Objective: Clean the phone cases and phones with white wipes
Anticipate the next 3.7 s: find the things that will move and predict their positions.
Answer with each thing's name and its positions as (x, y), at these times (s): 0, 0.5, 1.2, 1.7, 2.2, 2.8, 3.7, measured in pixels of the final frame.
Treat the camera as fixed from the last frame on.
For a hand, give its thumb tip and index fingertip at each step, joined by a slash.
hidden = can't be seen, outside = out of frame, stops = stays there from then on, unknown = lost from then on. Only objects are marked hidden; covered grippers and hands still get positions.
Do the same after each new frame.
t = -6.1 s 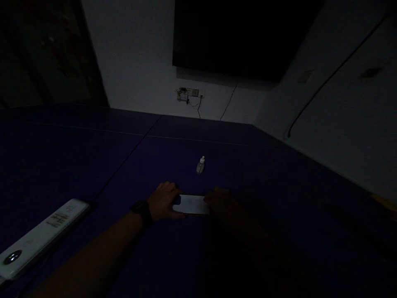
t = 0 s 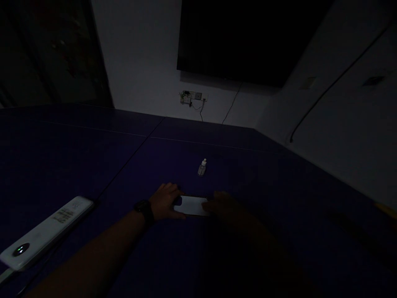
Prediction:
right hand: (209, 211)/(207, 213) (188, 213)/(183, 214) (207, 212)/(204, 213) (186, 213)/(181, 213) (202, 213)/(195, 213) (180, 214)/(173, 215) (192, 209)/(182, 213)

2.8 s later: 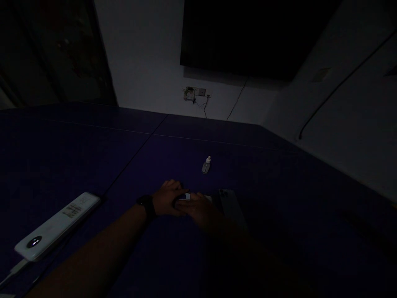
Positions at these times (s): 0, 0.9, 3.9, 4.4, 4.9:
small white wipe: hidden hidden (200, 209) (209, 207) (209, 208)
right hand: (184, 211)/(177, 212) (196, 207)/(186, 210) (207, 208)/(202, 214) (214, 208)/(208, 211) (214, 209)/(209, 211)

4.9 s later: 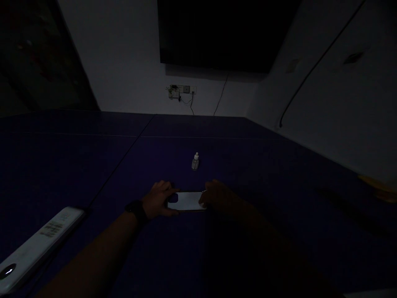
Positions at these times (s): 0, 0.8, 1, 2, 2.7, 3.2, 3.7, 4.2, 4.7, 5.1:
small white wipe: (202, 204) (201, 206) (195, 206) hidden (195, 198) (189, 199) (184, 200) (187, 201) (191, 200) (194, 199)
right hand: (206, 204)/(201, 206) (201, 207)/(200, 214) (197, 206)/(195, 215) unknown

